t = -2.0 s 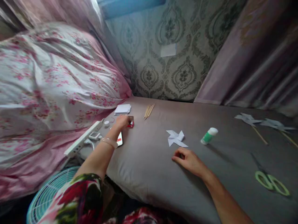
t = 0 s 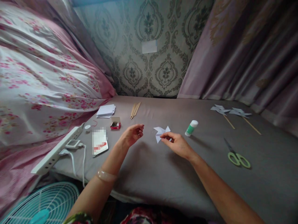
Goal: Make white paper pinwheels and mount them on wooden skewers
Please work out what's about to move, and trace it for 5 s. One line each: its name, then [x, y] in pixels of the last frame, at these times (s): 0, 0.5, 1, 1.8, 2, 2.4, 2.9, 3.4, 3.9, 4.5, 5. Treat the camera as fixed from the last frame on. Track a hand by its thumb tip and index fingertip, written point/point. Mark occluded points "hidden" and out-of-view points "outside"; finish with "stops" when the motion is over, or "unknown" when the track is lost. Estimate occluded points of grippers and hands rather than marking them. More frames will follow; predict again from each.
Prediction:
white paper pinwheel: [162, 133] [162, 133] [162, 133] [165, 134] [167, 135] [164, 127] [163, 126] [164, 125] stops
small metal pin: [143, 126] [162, 128] [165, 130] hidden hidden hidden [166, 129] [166, 129] [166, 129] hidden hidden
left hand: [143, 126]/[142, 127] [163, 131]/[161, 130] [165, 131]/[164, 132] [161, 133]/[160, 135] unknown
right hand: [161, 139]/[160, 139] [164, 130]/[162, 130] [166, 130]/[165, 132] [173, 127]/[172, 127] [174, 127]/[173, 127] [173, 126]/[172, 126] [168, 131]/[165, 132] [169, 129]/[167, 129] [168, 129]/[167, 129] [168, 129]/[168, 130] [167, 128]/[171, 123]

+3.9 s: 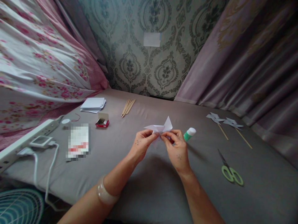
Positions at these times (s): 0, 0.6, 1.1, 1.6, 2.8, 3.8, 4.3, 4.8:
white paper pinwheel: [159, 129] [160, 130] [161, 130] [162, 131] [163, 137] [161, 138] [162, 135] [162, 135]
right hand: [163, 135]/[161, 135] [163, 135]/[163, 136] [162, 135]/[167, 129] [162, 135]/[161, 134] [161, 137]/[160, 134] [160, 138]/[158, 136] [161, 135]/[160, 133] [160, 136]/[159, 134]

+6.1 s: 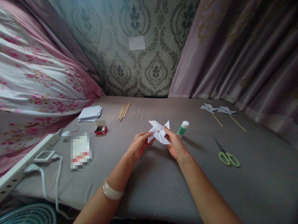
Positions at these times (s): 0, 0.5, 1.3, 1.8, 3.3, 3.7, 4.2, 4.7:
white paper pinwheel: [159, 131] [158, 132] [152, 126] [152, 128] [154, 130] [156, 131] [154, 127] [156, 129]
small metal pin: [159, 131] [158, 132] [152, 126] [151, 128] [154, 131] [156, 131] [154, 128] [156, 129]
left hand: [154, 133]/[155, 134] [153, 133]/[153, 133] [152, 133]/[150, 130] [153, 134]/[151, 130] [157, 136]/[154, 132] [158, 137]/[157, 133] [155, 134]/[155, 130] [159, 136]/[159, 134]
right hand: [163, 127]/[159, 130] [163, 128]/[161, 131] [163, 130]/[166, 129] [158, 134]/[158, 131] [157, 134]/[158, 136] [162, 129]/[163, 128] [160, 131]/[159, 129] [158, 132]/[159, 129]

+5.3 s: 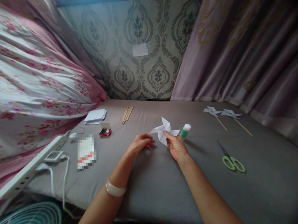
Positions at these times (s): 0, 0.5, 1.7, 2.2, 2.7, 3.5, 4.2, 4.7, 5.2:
white paper pinwheel: [164, 131] [162, 135] [158, 136] [158, 136] [166, 129] [180, 126] [168, 132] [174, 132] [171, 148]
wooden skewer: hidden hidden hidden [131, 110] [149, 124] [169, 141] [158, 150] [154, 141] [157, 140]
left hand: [153, 141]/[152, 139] [131, 130]/[130, 129] [126, 118]/[126, 117] [132, 116]/[133, 117] [150, 130]/[150, 128] [167, 150]/[167, 147] [163, 140]/[163, 142] [157, 134]/[160, 131] [159, 138]/[162, 133]
right hand: [163, 132]/[165, 130] [160, 136]/[162, 134] [157, 137]/[157, 137] [157, 137]/[157, 136] [166, 131]/[165, 129] [180, 129]/[179, 126] [167, 133]/[163, 131] [172, 134]/[173, 132] [172, 145]/[170, 145]

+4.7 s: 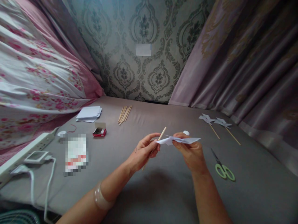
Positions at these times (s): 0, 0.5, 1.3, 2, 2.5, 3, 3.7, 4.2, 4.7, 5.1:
white paper pinwheel: [176, 140] [175, 158] [175, 152] [176, 150] [176, 150] [170, 137] [169, 135] [171, 137] [172, 139] [172, 139]
wooden skewer: [155, 147] [158, 146] [160, 151] [159, 153] [159, 152] [154, 150] [153, 151] [155, 153] stops
left hand: [159, 141]/[161, 137] [161, 145]/[163, 139] [162, 150]/[165, 146] [162, 151]/[166, 152] [161, 151]/[166, 152] [160, 145]/[160, 150] [169, 140]/[167, 138] [171, 138]/[168, 139] [173, 141]/[169, 143] [172, 143]/[167, 147]
right hand: [174, 142]/[175, 140] [176, 155]/[175, 154] [175, 150]/[175, 149] [175, 150]/[176, 148] [175, 150]/[176, 148] [170, 140]/[170, 136] [169, 137]/[168, 133] [171, 138]/[169, 134] [171, 140]/[170, 135] [172, 141]/[170, 137]

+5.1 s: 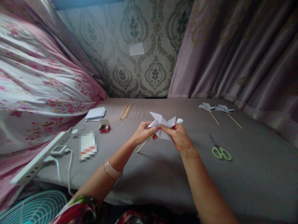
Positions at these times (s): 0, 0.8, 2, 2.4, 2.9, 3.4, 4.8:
white paper pinwheel: [162, 125] [160, 125] [165, 115] [162, 113] [164, 113] [159, 109] [162, 109]
wooden skewer: [149, 139] hidden [152, 123] stops
left hand: [161, 128]/[159, 133] [158, 126]/[157, 131] [150, 127]/[153, 125] [148, 126]/[151, 123] [149, 126]/[152, 123] [150, 126]/[152, 125] [151, 128]/[153, 125]
right hand: [160, 126]/[160, 123] [158, 124]/[158, 126] [169, 114]/[172, 102] [174, 105]/[173, 103] [173, 105]/[168, 101] [173, 105]/[170, 98] [160, 112]/[162, 110]

